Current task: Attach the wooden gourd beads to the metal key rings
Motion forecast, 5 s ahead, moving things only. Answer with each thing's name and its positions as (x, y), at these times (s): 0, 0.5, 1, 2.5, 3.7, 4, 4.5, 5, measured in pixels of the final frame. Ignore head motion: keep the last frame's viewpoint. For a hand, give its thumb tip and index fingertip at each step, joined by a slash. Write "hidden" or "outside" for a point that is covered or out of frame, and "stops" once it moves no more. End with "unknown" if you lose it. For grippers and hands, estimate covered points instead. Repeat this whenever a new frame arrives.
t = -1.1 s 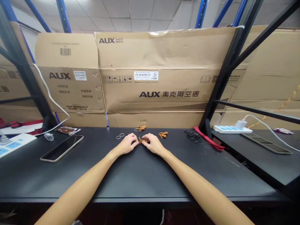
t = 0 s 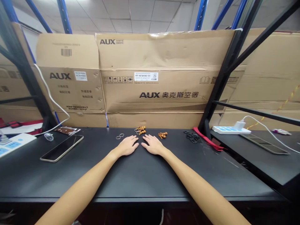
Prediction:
wooden gourd bead charm: (162, 136) (162, 136) (161, 133) (140, 143) (141, 140) stops
metal key ring: (118, 137) (118, 137) hidden (135, 141) (136, 140) (137, 141) stops
right hand: (142, 143)/(143, 137) (143, 143)/(144, 137) (158, 139)/(156, 136) (141, 140)/(138, 138) (143, 140)/(140, 138) (144, 141)/(141, 138) (144, 141)/(142, 140) (144, 140)/(143, 140)

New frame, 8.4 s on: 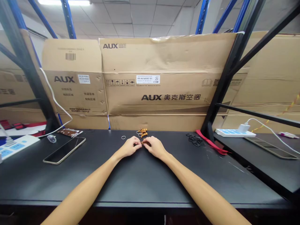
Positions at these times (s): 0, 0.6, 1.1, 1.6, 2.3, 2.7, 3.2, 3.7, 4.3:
wooden gourd bead charm: (144, 143) (145, 143) (145, 143) (148, 140) (145, 137) stops
wooden gourd bead charm: hidden hidden hidden hidden hidden (152, 138) (152, 138) (150, 139) (146, 142)
metal key ring: (123, 137) (123, 137) (123, 137) (123, 137) (123, 137) (123, 137) (123, 137) (123, 138) (140, 145)
left hand: (141, 145)/(141, 148) (143, 146)/(142, 149) (142, 144)/(141, 148) (139, 143)/(138, 144) (143, 149)/(142, 143) (143, 148)/(140, 142) (140, 147)/(140, 142) (136, 142)/(129, 139) (139, 146)/(141, 146)
right hand: (145, 144)/(143, 144) (147, 144)/(145, 143) (146, 144)/(144, 144) (148, 145)/(148, 143) (147, 145)/(146, 141) (143, 146)/(141, 143) (144, 147)/(141, 142) (149, 142)/(148, 139) (147, 142)/(145, 143)

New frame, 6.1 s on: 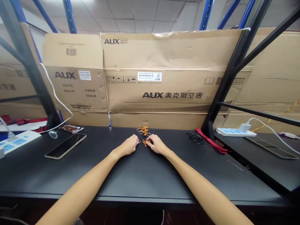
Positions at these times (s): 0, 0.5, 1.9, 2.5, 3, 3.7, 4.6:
right hand: (147, 142)/(147, 142) (146, 142)/(144, 140) (145, 142)/(143, 142) (145, 142)/(142, 142) (145, 142)/(142, 142) (146, 142)/(143, 141) (146, 140)/(145, 137)

